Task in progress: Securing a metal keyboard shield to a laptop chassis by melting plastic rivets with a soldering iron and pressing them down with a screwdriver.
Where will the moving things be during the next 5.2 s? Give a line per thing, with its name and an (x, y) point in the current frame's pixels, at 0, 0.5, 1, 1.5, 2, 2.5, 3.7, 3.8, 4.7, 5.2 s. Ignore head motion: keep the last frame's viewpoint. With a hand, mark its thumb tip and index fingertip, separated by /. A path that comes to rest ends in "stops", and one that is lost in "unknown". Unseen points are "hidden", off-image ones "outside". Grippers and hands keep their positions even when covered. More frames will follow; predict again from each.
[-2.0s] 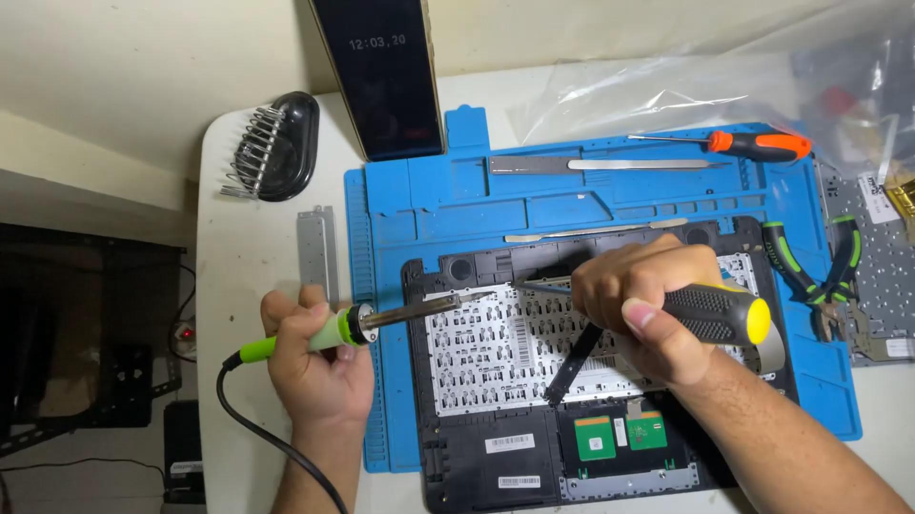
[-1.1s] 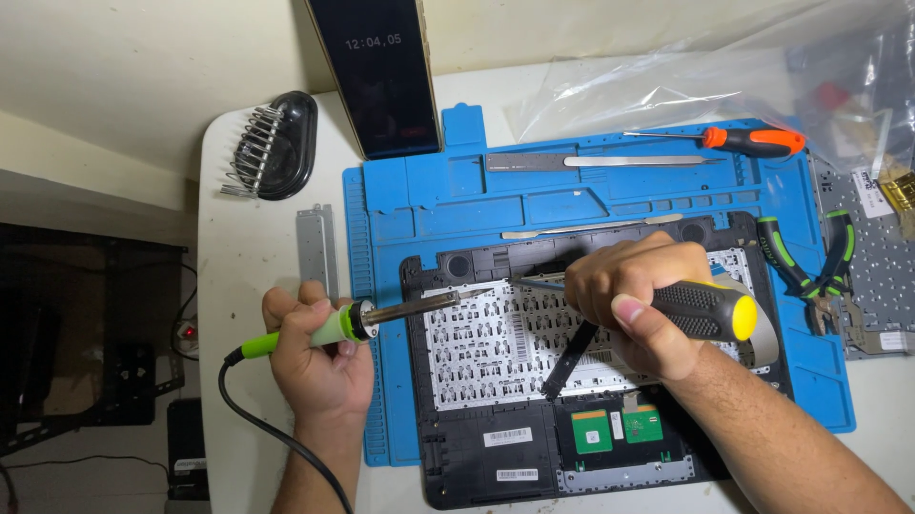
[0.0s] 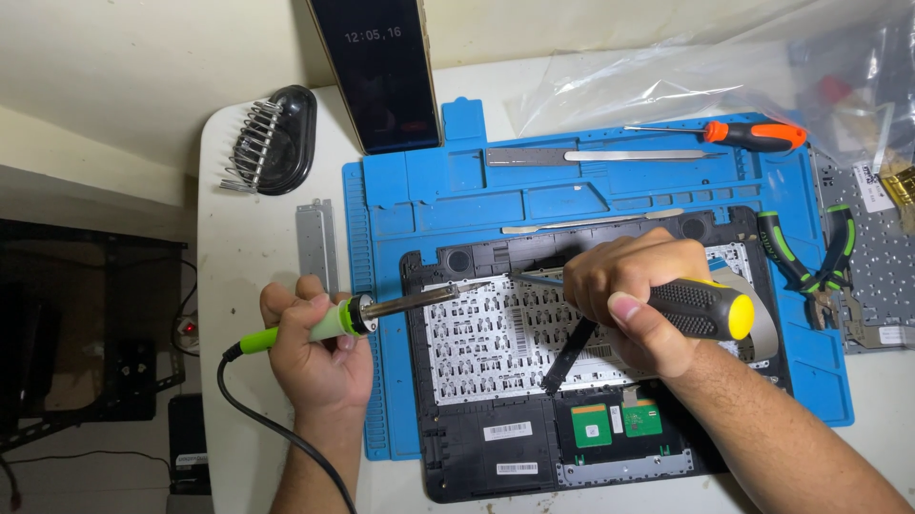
green soldering iron: (352, 316) (351, 315) (344, 310) (354, 308) (359, 308) (363, 312) (367, 305) (358, 303) (365, 310) (421, 354)
black and yellow screwdriver: (671, 304) (668, 304) (750, 286) (758, 308) (789, 336) (727, 325) (707, 332) (693, 360) (608, 398) (683, 404)
black plastic strip: (569, 354) (569, 354) (569, 354) (569, 354) (569, 354) (569, 354) (569, 354) (569, 354) (566, 387) (593, 381)
left hand: (326, 300)/(295, 334) (323, 299)/(292, 333) (315, 298)/(285, 330) (327, 295)/(295, 323) (329, 297)/(302, 327) (334, 300)/(304, 326) (335, 295)/(306, 321) (328, 292)/(303, 320) (330, 292)/(298, 323) (397, 324)/(361, 342)
right hand: (606, 303)/(635, 335) (606, 301)/(632, 336) (694, 286)/(706, 314) (703, 305)/(713, 328) (730, 336)/(740, 353) (671, 320)/(691, 344) (652, 324)/(669, 346) (625, 353)/(656, 376) (593, 383)/(585, 372) (615, 375)/(610, 366)

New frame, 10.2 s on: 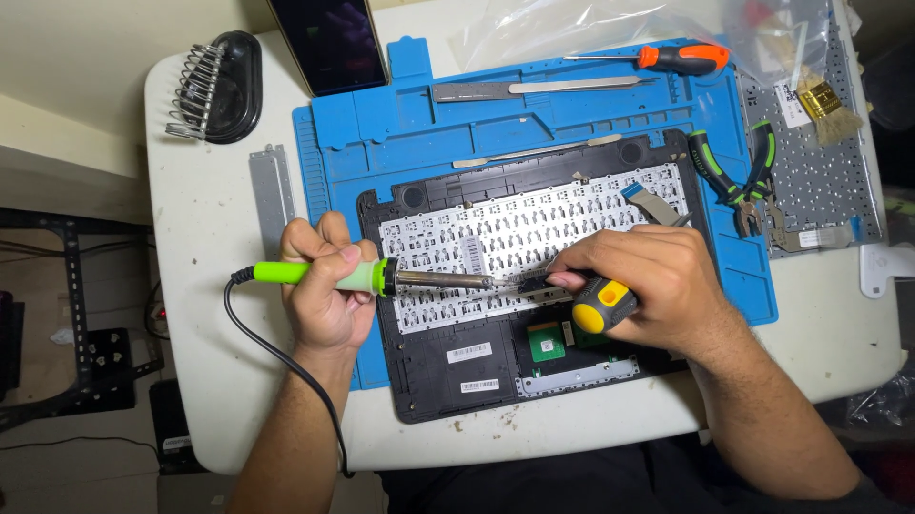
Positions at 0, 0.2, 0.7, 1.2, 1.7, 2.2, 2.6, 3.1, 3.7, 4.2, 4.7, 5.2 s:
green soldering iron: (382, 277) (380, 277) (382, 277) (382, 278) (383, 279) (386, 282) (369, 283) (308, 254) (231, 232) (325, 262) (357, 264) (364, 259)
black and yellow screwdriver: (612, 297) (611, 297) (611, 297) (610, 297) (608, 298) (606, 297) (604, 295) (594, 295) (371, 133) (856, 192) (693, 224) (667, 208)
black plastic strip: (536, 281) (536, 281) (537, 282) (535, 281) (535, 282) (535, 281) (537, 278) (535, 272) (439, 181) (371, 117) stops
left hand: (353, 250)/(321, 272) (352, 250)/(320, 272) (354, 249)/(322, 271) (353, 251)/(321, 273) (354, 251)/(321, 273) (358, 255)/(325, 275) (346, 253)/(315, 272) (275, 238)/(252, 262) (199, 230)/(188, 258) (288, 248)/(261, 276) (322, 247)/(291, 261) (332, 244)/(302, 260)
right hand: (554, 273)/(550, 273) (554, 273)/(552, 273) (554, 274)/(550, 271) (554, 273)/(550, 270) (554, 274)/(551, 271) (554, 274)/(550, 271) (552, 272)/(550, 269) (550, 284)/(542, 265) (402, 154)/(360, 114) (751, 181)/(713, 184) (779, 207)/(673, 250) (743, 197)/(650, 233)

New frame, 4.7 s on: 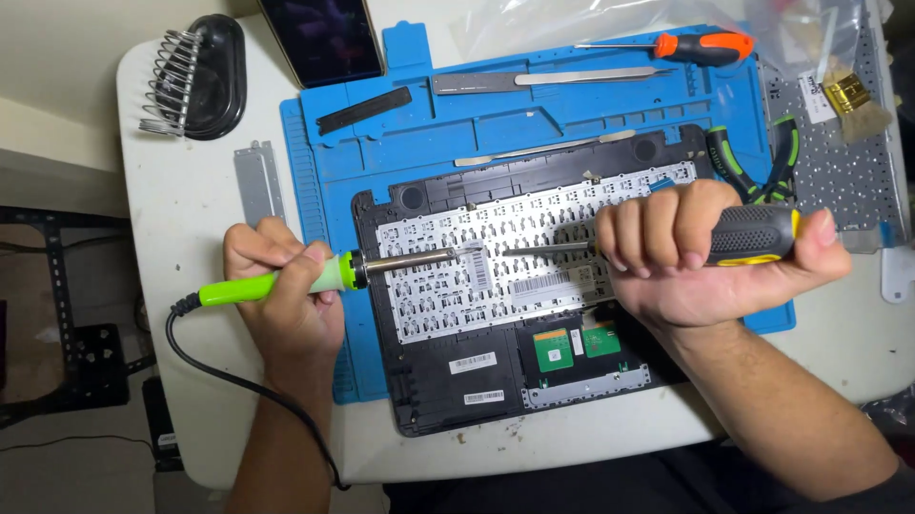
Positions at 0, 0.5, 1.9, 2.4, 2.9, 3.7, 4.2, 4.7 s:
green soldering iron: (350, 270) (358, 264) (346, 257) (355, 262) (384, 260) stops
black and yellow screwdriver: (722, 237) (691, 218) (690, 195) (682, 194) (663, 200) stops
left hand: (313, 252)/(278, 267) (323, 248)/(290, 267) (311, 244)/(275, 267) (318, 245)/(287, 268) (349, 240)/(327, 266) stops
right hand: (827, 224)/(696, 262) (783, 211)/(669, 242) (790, 179)/(669, 225) (778, 181)/(666, 223) (760, 183)/(649, 231) (754, 191)/(654, 231) stops

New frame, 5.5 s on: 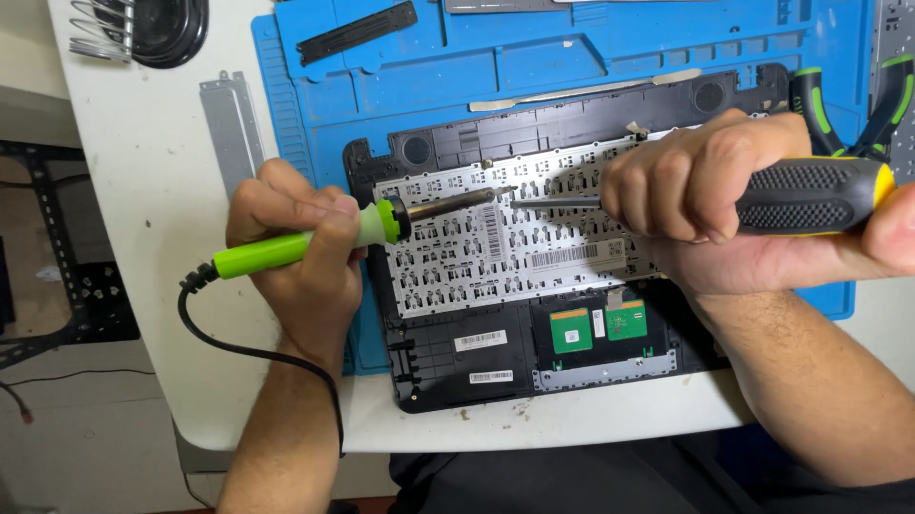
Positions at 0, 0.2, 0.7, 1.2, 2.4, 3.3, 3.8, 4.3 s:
green soldering iron: (389, 221) (398, 224) (386, 231) (379, 234) (380, 230) (357, 228) (372, 222) (367, 226)
left hand: (343, 198)/(314, 230) (353, 203)/(323, 237) (342, 208)/(311, 240) (334, 210)/(302, 240) (335, 207)/(304, 237) (316, 203)/(271, 231) (328, 199)/(288, 230) (324, 204)/(285, 231)
right hand: outside/(725, 230) outside/(727, 229) (909, 227)/(728, 230) outside/(729, 232) outside/(729, 230) outside/(728, 230) outside/(730, 228) outside/(727, 225)

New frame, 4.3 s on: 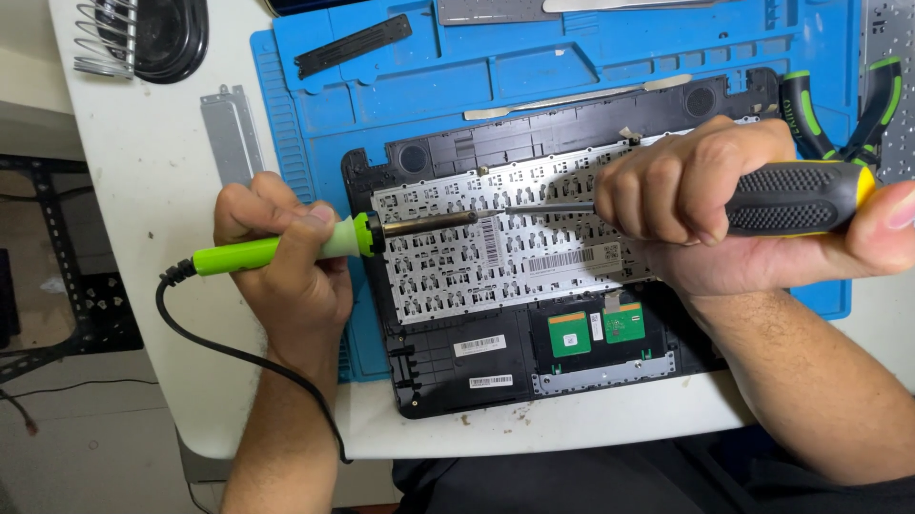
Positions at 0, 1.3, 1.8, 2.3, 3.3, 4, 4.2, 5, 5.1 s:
green soldering iron: (365, 234) (376, 233) (371, 230) (373, 231) (361, 233) (356, 239) (348, 235) (376, 251) (377, 250)
black and yellow screwdriver: (736, 200) (731, 202) (732, 201) (733, 199) (730, 199) (734, 217) (743, 227) (769, 261) (761, 262)
left hand: (322, 213)/(284, 240) (334, 211)/(296, 240) (331, 209)/(292, 238) (332, 208)/(296, 238) (319, 211)/(278, 239) (312, 216)/(277, 248) (306, 216)/(268, 249) (334, 230)/(297, 256) (336, 229)/(299, 256)
right hand: (914, 220)/(716, 227) (888, 229)/(716, 232) (886, 230)/(715, 231) (879, 231)/(717, 232) (903, 224)/(713, 230) outside/(705, 246) outside/(714, 250) outside/(731, 282) outside/(726, 281)

